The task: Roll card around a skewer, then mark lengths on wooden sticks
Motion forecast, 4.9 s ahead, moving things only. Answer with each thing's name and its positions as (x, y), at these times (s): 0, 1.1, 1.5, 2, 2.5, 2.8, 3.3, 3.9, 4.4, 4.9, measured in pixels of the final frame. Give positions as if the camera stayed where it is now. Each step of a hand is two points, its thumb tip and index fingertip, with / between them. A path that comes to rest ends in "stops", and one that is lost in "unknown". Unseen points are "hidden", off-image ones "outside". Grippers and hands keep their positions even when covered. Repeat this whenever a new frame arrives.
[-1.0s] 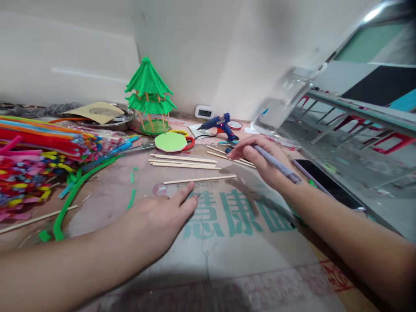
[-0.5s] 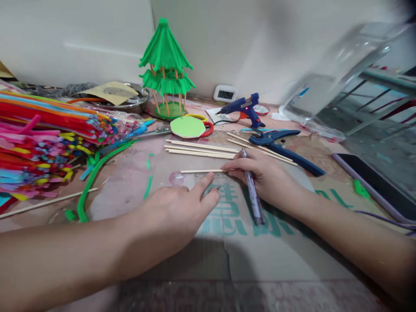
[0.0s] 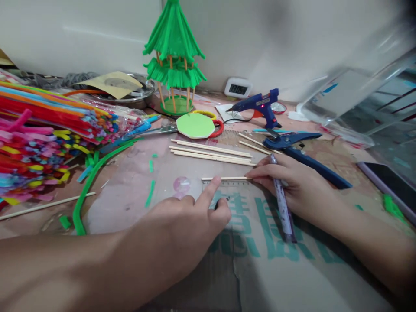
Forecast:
purple pen: (281, 199) (274, 199) (273, 198) (273, 199) (276, 200) (360, 204) (339, 190) (336, 184) (333, 187) (335, 189)
left hand: (200, 219)/(217, 205) (202, 225)/(219, 207) (201, 224)/(219, 206) (196, 224)/(218, 207) (194, 223)/(218, 207) (185, 225)/(218, 207) (195, 220)/(217, 207) (188, 218)/(218, 203) (183, 221)/(215, 204) (184, 218)/(214, 202)
right hand: (256, 178)/(247, 179) (248, 178)/(238, 179) (249, 178)/(238, 180) (249, 179)/(238, 179) (251, 180)/(242, 176) (294, 170)/(255, 166) (257, 171)/(273, 178) (255, 173)/(275, 181) stops

